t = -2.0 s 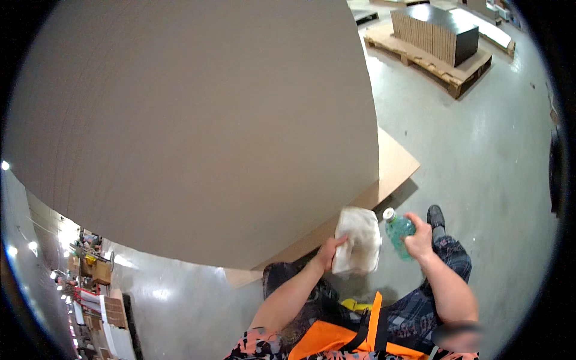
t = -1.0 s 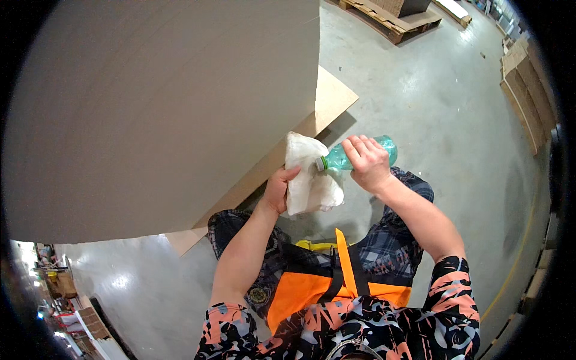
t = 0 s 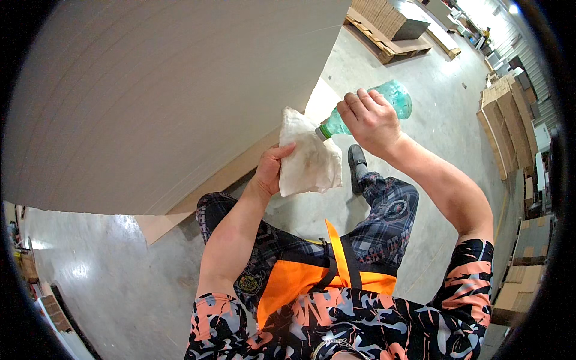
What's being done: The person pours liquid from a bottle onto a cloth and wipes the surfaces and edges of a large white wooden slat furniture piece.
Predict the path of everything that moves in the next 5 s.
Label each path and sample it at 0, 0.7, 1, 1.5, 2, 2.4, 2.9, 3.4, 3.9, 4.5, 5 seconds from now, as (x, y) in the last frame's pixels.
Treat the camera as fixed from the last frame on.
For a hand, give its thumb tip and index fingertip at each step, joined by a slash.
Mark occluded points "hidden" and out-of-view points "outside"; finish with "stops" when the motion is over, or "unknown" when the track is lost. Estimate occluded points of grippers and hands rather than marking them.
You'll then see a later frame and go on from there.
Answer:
white cloth: (309, 156) (108, 91) outside outside hidden hidden hidden hidden hidden (27, 232) (251, 112)
green plastic bottle: (369, 109) (339, 177) (325, 162) (342, 160) (338, 157) (341, 155) (344, 159) (342, 155) (336, 159) (358, 155) (365, 137)
left hand: (293, 143)/(309, 143) (145, 107)/(128, 81) outside outside unknown
right hand: (351, 114)/(348, 107) (339, 174)/(339, 159) (327, 161)/(326, 147) (347, 158)/(345, 144) (342, 158)/(341, 143) (341, 155)/(339, 142) (350, 157)/(349, 145) (345, 153)/(345, 142) (337, 156)/(338, 142) (361, 157)/(363, 138) (366, 141)/(364, 118)

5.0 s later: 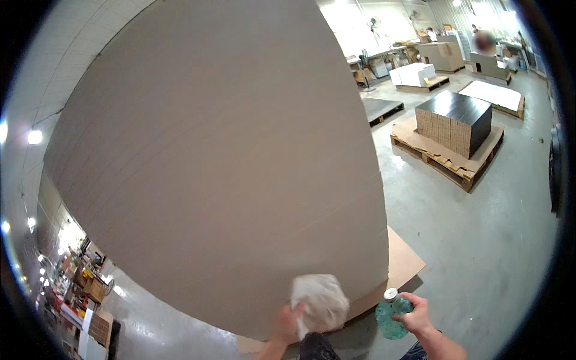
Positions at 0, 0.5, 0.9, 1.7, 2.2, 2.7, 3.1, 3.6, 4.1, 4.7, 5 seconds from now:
white cloth: (320, 301) (358, 289) (473, 244) (337, 287) (319, 219) (307, 163) (229, 152) (221, 145) (193, 116) (157, 66) (226, 26)
green plastic bottle: (393, 317) (446, 311) hidden outside (245, 327) (295, 223) outside outside outside (472, 125) (504, 130)
left hand: (299, 305)/(301, 301) (348, 313)/(352, 296) (512, 302)/(484, 268) unknown
right hand: (393, 319)/(396, 303) (447, 315)/(440, 279) unknown

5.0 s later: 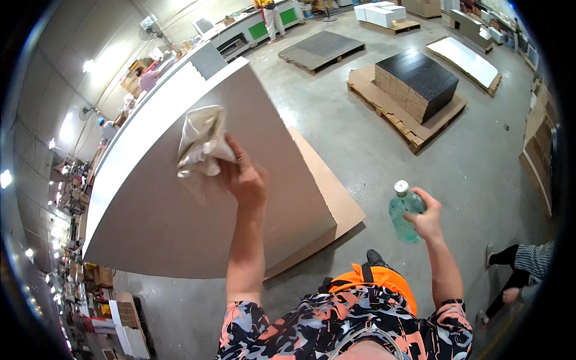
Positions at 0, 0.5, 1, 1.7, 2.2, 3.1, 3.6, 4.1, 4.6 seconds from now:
white cloth: (203, 148) (203, 154) (201, 157) (239, 139) (184, 199) (316, 221) (328, 226) (324, 221) (329, 222)
green plastic bottle: (407, 214) (423, 200) (401, 195) (399, 207) (400, 218) (353, 184) (355, 153) (358, 133) (363, 138)
left hand: (246, 159)/(230, 137) (242, 153)/(234, 129) (231, 159)/(229, 138) (259, 158)/(258, 139) (212, 208)/(197, 188) (295, 226)/(285, 198) (304, 223)/(291, 192) stops
right hand: (405, 216)/(409, 194) (422, 201)/(423, 181) (399, 197)/(401, 178) (397, 208)/(399, 188) (398, 220)/(400, 199) (367, 181)/(349, 167) (345, 169)/(331, 160) (345, 154)/(330, 150) (347, 159)/(334, 153)

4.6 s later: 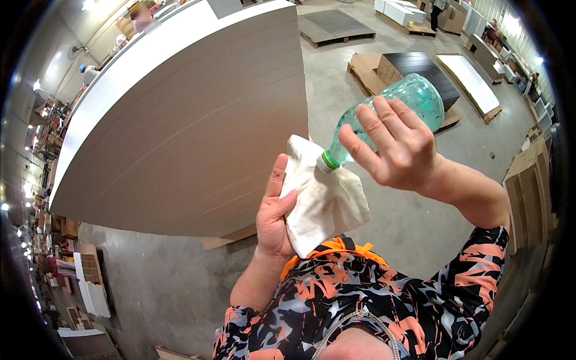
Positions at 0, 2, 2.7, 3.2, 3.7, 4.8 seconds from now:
white cloth: (324, 198) (175, 203) (256, 155) (75, 212) (108, 176) (223, 109)
green plastic bottle: (385, 119) (373, 189) (355, 195) (373, 202) (359, 189) (382, 213)
left hand: (295, 192)/(285, 154) (188, 194)/(171, 192) (265, 173)/(261, 151) (88, 198)/(78, 197) (130, 173)/(127, 163) (233, 135)/(233, 120)
right hand: (362, 136)/(353, 126) (374, 191)/(376, 163) (355, 197)/(359, 172) (375, 205)/(381, 182) (360, 190)/(361, 168) (382, 215)/(388, 196)

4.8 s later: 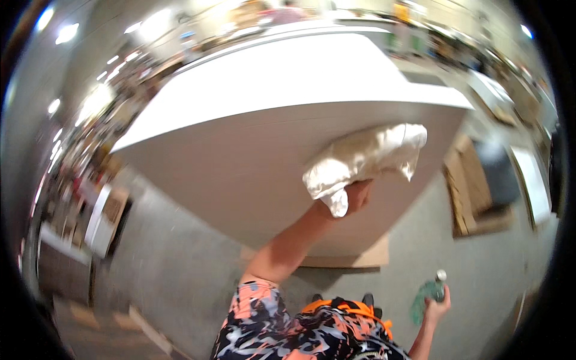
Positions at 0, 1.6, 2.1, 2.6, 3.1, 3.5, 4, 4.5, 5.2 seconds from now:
white cloth: (362, 160) (331, 268) (459, 274) (484, 232) (471, 204) (459, 182) (440, 155) (441, 160) (449, 158)
green plastic bottle: (428, 299) (425, 297) (469, 293) (491, 244) (474, 167) (452, 147) (453, 151) (459, 167) (468, 173)
left hand: (361, 189)/(367, 176) (330, 269)/(331, 259) (445, 306)/(451, 287) (478, 265)/(481, 251) (479, 192)/(471, 184) (466, 163)/(453, 158) (463, 154)/(452, 158) (464, 170)/(454, 167) (471, 175)/(457, 173)
right hand: (428, 300)/(440, 286) (426, 299)/(440, 282) (468, 295)/(481, 279) (492, 241)/(500, 228) (476, 166)/(472, 156) (456, 146)/(444, 137) (456, 150)/(444, 145) (463, 167)/(454, 160) (475, 167)/(459, 159)

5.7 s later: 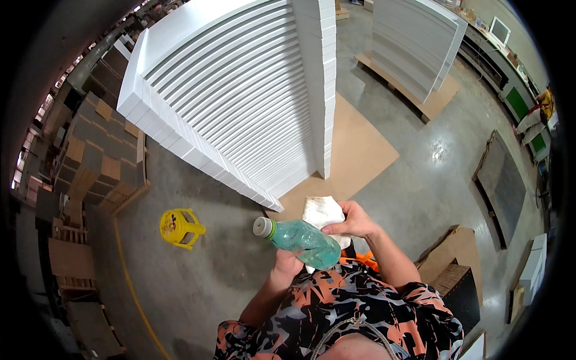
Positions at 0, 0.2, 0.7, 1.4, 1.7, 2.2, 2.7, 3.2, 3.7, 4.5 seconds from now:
white cloth: (324, 217) (334, 218) (329, 202) (323, 209) (316, 209) (307, 211) (298, 216) (288, 222) (265, 219) (231, 191)
green plastic bottle: (301, 241) (296, 239) (283, 238) (270, 226) (257, 220) (244, 209) (235, 206) (228, 209) (228, 243) (212, 270)
left hand: (298, 248)/(302, 228) (294, 242)/(294, 218) (284, 238)/(280, 220) (261, 234)/(258, 219) (244, 226)/(246, 210) (228, 214)/(233, 199) (217, 211)/(224, 194) (214, 217)/(218, 199) (231, 246)/(220, 238) (212, 267)/(206, 258)
right hand: (323, 232)/(319, 217) (334, 214)/(329, 205) (348, 192)/(332, 186) (330, 207)/(318, 200) (320, 209)/(310, 198) (314, 207)/(303, 198) (309, 208)/(297, 199) (299, 210)/(287, 204) (274, 209)/(261, 203) (233, 202)/(229, 176)

